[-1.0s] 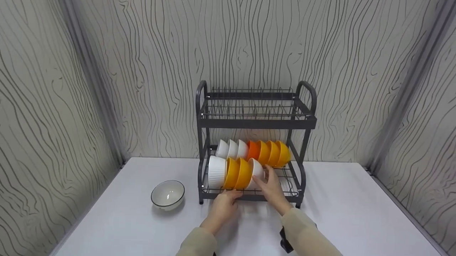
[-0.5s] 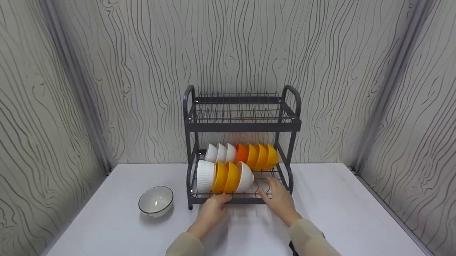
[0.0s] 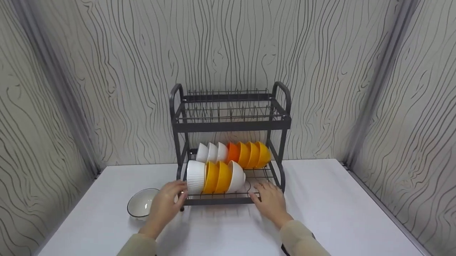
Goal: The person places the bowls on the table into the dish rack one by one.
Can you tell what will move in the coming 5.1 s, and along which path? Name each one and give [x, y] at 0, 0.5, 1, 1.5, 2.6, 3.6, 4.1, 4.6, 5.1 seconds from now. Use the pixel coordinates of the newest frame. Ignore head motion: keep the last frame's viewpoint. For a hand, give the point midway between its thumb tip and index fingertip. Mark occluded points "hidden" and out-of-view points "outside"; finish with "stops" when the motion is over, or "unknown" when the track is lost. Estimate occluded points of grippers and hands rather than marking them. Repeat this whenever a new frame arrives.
white floral bowl with dark rim: [143, 204] [147, 202] [144, 203] [148, 205] [212, 185] [246, 182] [263, 170] [256, 174] [252, 174]
left hand: [194, 197] [160, 217] [156, 224] [160, 226] [228, 206] [260, 202] [240, 207] [238, 209] unknown
right hand: [258, 195] [258, 196] [257, 197] [257, 196] [246, 183] [260, 187] [272, 174] [264, 178] [257, 176]

